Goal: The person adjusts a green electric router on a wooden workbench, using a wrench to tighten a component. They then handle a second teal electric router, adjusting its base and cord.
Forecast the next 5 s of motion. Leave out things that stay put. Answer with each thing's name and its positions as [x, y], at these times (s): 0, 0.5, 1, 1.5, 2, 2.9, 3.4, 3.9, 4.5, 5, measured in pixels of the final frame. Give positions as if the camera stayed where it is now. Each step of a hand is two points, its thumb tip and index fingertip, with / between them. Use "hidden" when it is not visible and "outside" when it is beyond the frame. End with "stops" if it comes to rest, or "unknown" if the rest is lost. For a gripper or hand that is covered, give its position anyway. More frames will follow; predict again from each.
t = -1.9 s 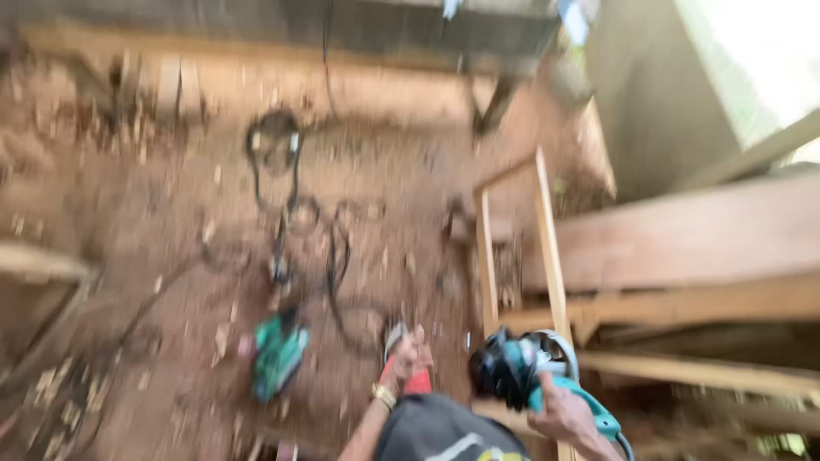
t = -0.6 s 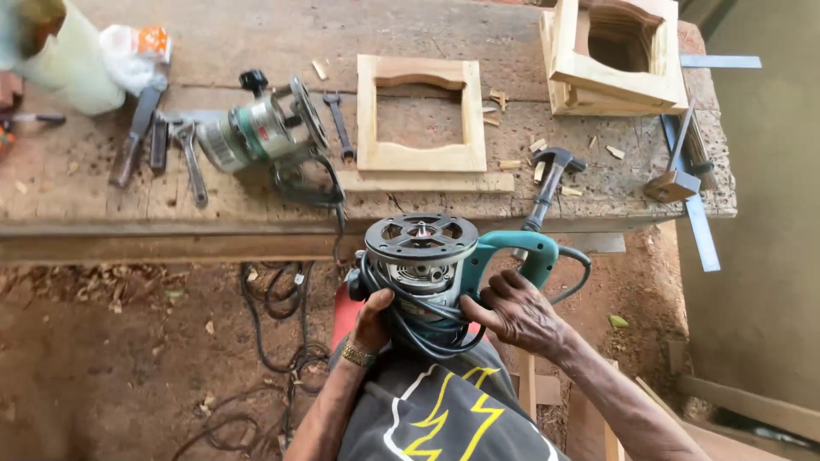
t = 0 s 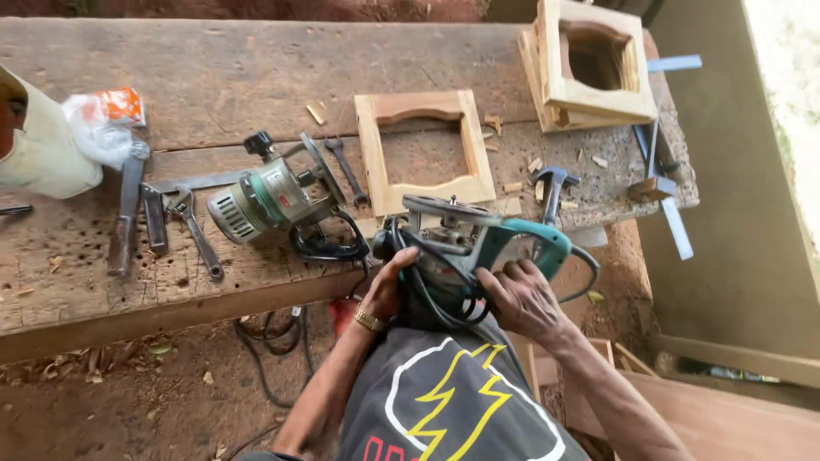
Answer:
teal router with wrapped cord: [459, 259] [468, 208] [462, 182] [452, 180] [447, 178] [450, 175] [447, 174] [444, 177] [438, 187] [436, 190]
left hand: [412, 252]/[431, 256] [428, 184]/[436, 195] [420, 174]/[424, 181] [424, 157]/[422, 173] [420, 160]/[416, 173] [419, 156]/[414, 167] [418, 154]/[414, 168] [411, 159]/[411, 171] stops
right hand: [489, 289]/[481, 272] [486, 241]/[487, 214] [495, 196]/[485, 179] [484, 209]/[471, 178] [481, 209]/[472, 168] [445, 173]/[452, 150] [452, 175]/[450, 146] [449, 174]/[448, 145] [470, 122]/[473, 126] [437, 155]/[431, 153]

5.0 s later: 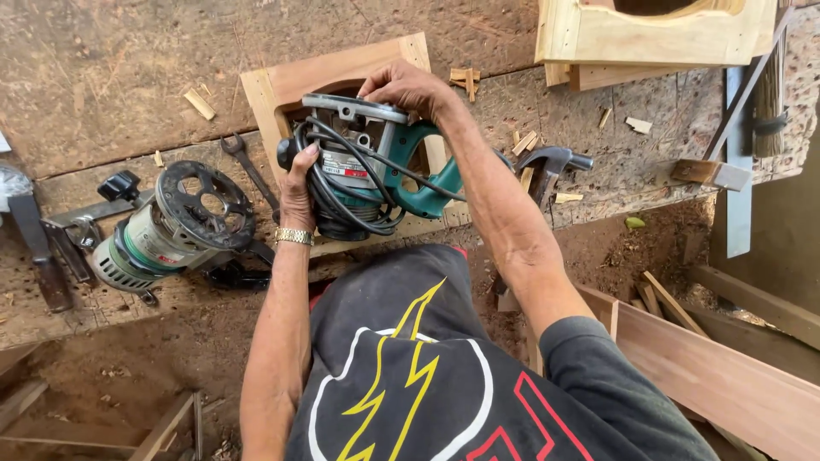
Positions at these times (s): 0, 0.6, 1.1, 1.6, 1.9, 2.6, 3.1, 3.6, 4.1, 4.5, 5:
gray and green router: [173, 228] [173, 228] [173, 228] [173, 228] [173, 228] [167, 250] [218, 213] [181, 229] [189, 249] [178, 239] [184, 232]
left hand: [309, 150]/[319, 145] [309, 148]/[321, 147] [311, 144]/[324, 146] [312, 144]/[326, 148] [323, 144]/[324, 157] [212, 297]/[201, 288] [273, 339]/[283, 312] [316, 324]/[313, 310] [140, 353]/[140, 333] [186, 294]/[135, 254] [185, 292]/[113, 252]
right hand: [366, 104]/[360, 98] [354, 94]/[362, 94] [360, 97]/[370, 100] [364, 95]/[370, 97] [372, 98]/[378, 101] [258, 324]/[216, 312] [278, 286]/[242, 253] [247, 299]/[225, 275] [271, 292]/[243, 279] [220, 299]/[201, 277] [178, 167]/[198, 185]

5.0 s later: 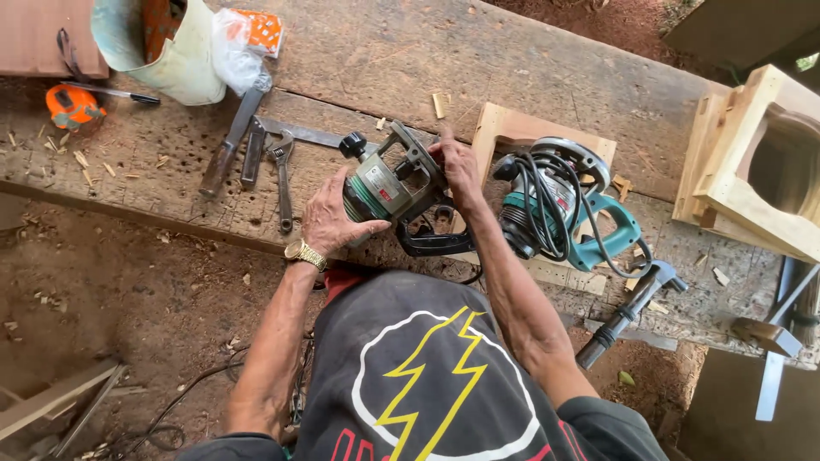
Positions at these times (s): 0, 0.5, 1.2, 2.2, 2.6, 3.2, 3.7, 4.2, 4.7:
gray and green router: [391, 182] [378, 193] [380, 194] [386, 196] [384, 196] [377, 196] stops
dark open-end wrench: hidden hidden hidden [431, 158] [470, 147] [448, 198] [486, 225] [447, 221] [453, 219]
silver adjustable wrench: [283, 179] [283, 179] [283, 179] [283, 179] [283, 179] [282, 189] [254, 177] [353, 134] [364, 131]
left hand: [385, 227]/[344, 164] [406, 188]/[385, 168] [402, 185]/[390, 170] [373, 249]/[339, 178] [349, 241]/[344, 174] [282, 226]/[294, 218] [269, 172]/[269, 166] [313, 74]/[336, 117] [318, 58]/[349, 97]
right hand: [439, 135]/[428, 156] [413, 159]/[411, 165] [412, 155]/[415, 166] [436, 162]/[437, 160] [465, 146]/[469, 142] [467, 190]/[467, 192] [517, 227]/[508, 225] [447, 229]/[451, 220] [455, 227]/[457, 222]

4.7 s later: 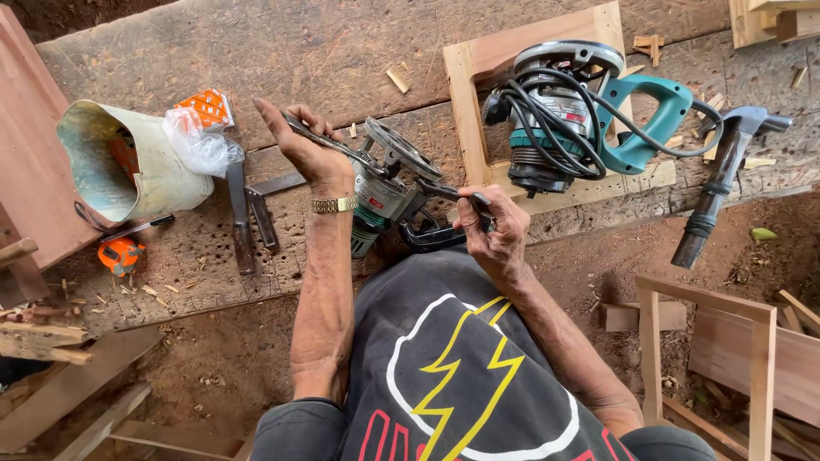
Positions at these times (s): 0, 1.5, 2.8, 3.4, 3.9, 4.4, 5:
dark open-end wrench: [455, 195] [414, 183] [353, 117] [358, 129] [428, 218] [449, 236] [375, 137]
silver adjustable wrench: [336, 146] [363, 163] [412, 212] [391, 201] [367, 195] [371, 217] [430, 215]
left hand: [252, 107]/[303, 125] [288, 123]/[329, 146] [456, 263]/[437, 249] [433, 232]/[410, 222] [378, 192]/[364, 182] [367, 209]/[367, 207] [469, 273]/[464, 258]
right hand: [461, 201]/[461, 194] [404, 178]/[402, 171] [333, 110]/[358, 121] [345, 121]/[343, 112] [417, 217]/[418, 210] [456, 250]/[460, 242] [364, 131]/[380, 135]

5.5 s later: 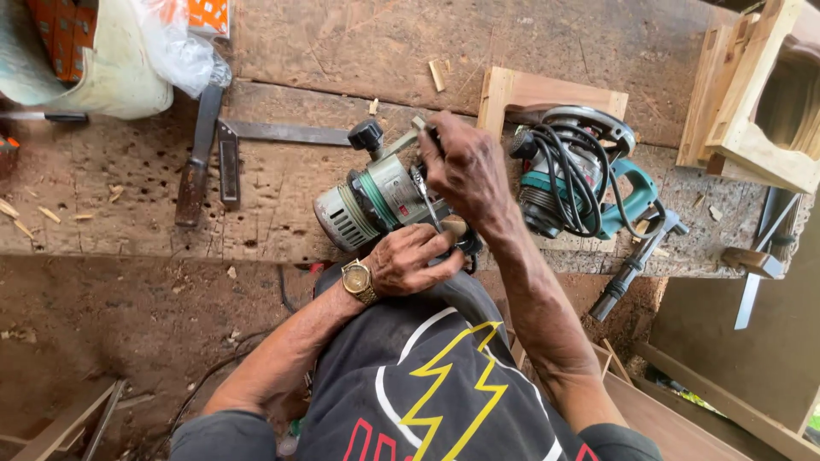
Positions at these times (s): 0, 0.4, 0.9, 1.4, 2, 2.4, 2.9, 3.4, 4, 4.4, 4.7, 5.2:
dark open-end wrench: [432, 141] [448, 153] [441, 146] [426, 119] [392, 94] [499, 253] [458, 216] [438, 185] [453, 160] [462, 231] [450, 215] [435, 182]
silver adjustable wrench: [429, 207] [428, 207] [428, 208] [427, 206] [429, 206] [396, 133] [380, 135] [414, 189] [424, 206] [382, 127] [375, 130] [419, 203]
left hand: [443, 266]/[459, 255] [461, 262]/[454, 245] [459, 267]/[455, 249] [459, 269]/[454, 250] [463, 275]/[461, 262] [384, 88]/[372, 78] [357, 93]/[351, 73] [428, 216]/[418, 200] [449, 263]/[452, 253] [363, 72]/[357, 65] [350, 77]/[340, 61] [433, 264]/[438, 256]
right hand: [421, 134]/[431, 127] [434, 145]/[444, 140] [427, 135]/[437, 136] [415, 108]/[423, 110] [387, 93]/[392, 89] [516, 270]/[524, 262] [459, 227]/[465, 223] [430, 181]/[433, 175] [454, 150]/[460, 144] [465, 255]/[472, 253] [449, 232]/[455, 227] [424, 177]/[427, 168]

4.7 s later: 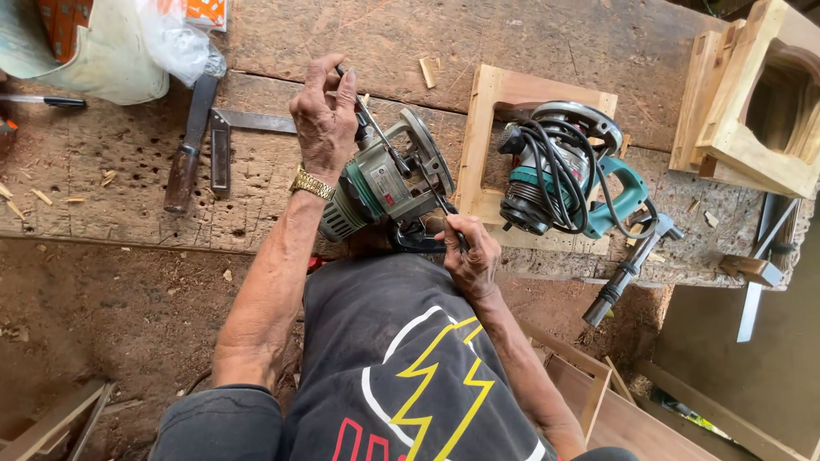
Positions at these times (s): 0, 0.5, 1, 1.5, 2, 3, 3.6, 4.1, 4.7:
dark open-end wrench: [445, 209] [430, 173] [415, 124] [447, 224] [445, 202] [465, 138] [455, 215] [456, 212] [447, 204]
silver adjustable wrench: [373, 124] [412, 190] [418, 198] [370, 125] [372, 122] [424, 200] [375, 123] [379, 124] [383, 136]
left hand: [350, 73]/[341, 57] [425, 251]/[430, 242] [438, 265]/[447, 254] [347, 74]/[341, 69] [350, 74]/[341, 60] [458, 263]/[448, 249] [355, 71]/[343, 46] [362, 73]/[349, 48] [350, 95]/[350, 81]
right hand: [444, 226]/[449, 220] [419, 168]/[422, 159] [408, 107]/[414, 97] [452, 249]/[460, 243] [444, 221]/[452, 217] [441, 122]/[451, 126] [454, 229]/[461, 224] [454, 223]/[461, 217] [439, 211]/[445, 207]

